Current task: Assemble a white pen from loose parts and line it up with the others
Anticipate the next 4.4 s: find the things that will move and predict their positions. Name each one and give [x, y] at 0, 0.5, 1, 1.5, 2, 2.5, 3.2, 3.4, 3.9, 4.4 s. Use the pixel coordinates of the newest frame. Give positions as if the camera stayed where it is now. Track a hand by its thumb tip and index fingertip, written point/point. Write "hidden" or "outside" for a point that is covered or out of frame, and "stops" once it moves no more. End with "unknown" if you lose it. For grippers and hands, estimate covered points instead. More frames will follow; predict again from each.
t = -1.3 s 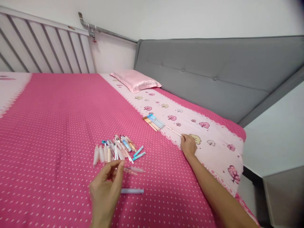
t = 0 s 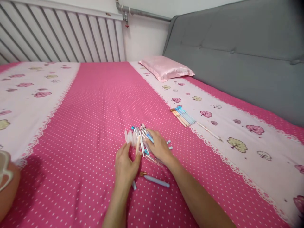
cream pen barrel: [138, 144] [147, 145] [146, 147] [146, 146] [130, 143] [130, 143] [133, 142] [135, 142] [150, 146] [151, 148]
white pen refill: hidden hidden hidden hidden hidden hidden [152, 135] [156, 131] [166, 125] [165, 125]
left hand: [139, 152]/[131, 143] [143, 152]/[138, 144] [139, 151]/[138, 149] [144, 154]/[143, 151] [136, 150]/[133, 148] [136, 150]/[134, 148] [138, 150]/[136, 148] [139, 151]/[136, 148] [146, 156]/[145, 153] [148, 157]/[147, 154]
right hand: [147, 139]/[146, 130] [155, 138]/[154, 131] [158, 140]/[154, 133] [158, 140]/[153, 132] [147, 146]/[141, 146] [144, 148]/[143, 149] [150, 137]/[148, 135] [154, 134]/[153, 132] [165, 125]/[169, 115] [165, 127]/[175, 107]

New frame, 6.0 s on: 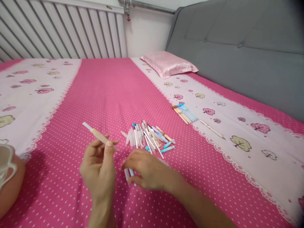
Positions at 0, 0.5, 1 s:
cream pen barrel: [100, 136] [111, 135] [125, 136]
pale blue pen barrel: [132, 174] [141, 165] [149, 157]
pale pink pen barrel: [127, 175] [133, 165] [139, 157]
left hand: [113, 141]/[109, 137] [121, 141]/[117, 137] [133, 142]/[128, 137]
right hand: [128, 180]/[125, 170] [137, 170]/[133, 167] [155, 149]/[151, 145]

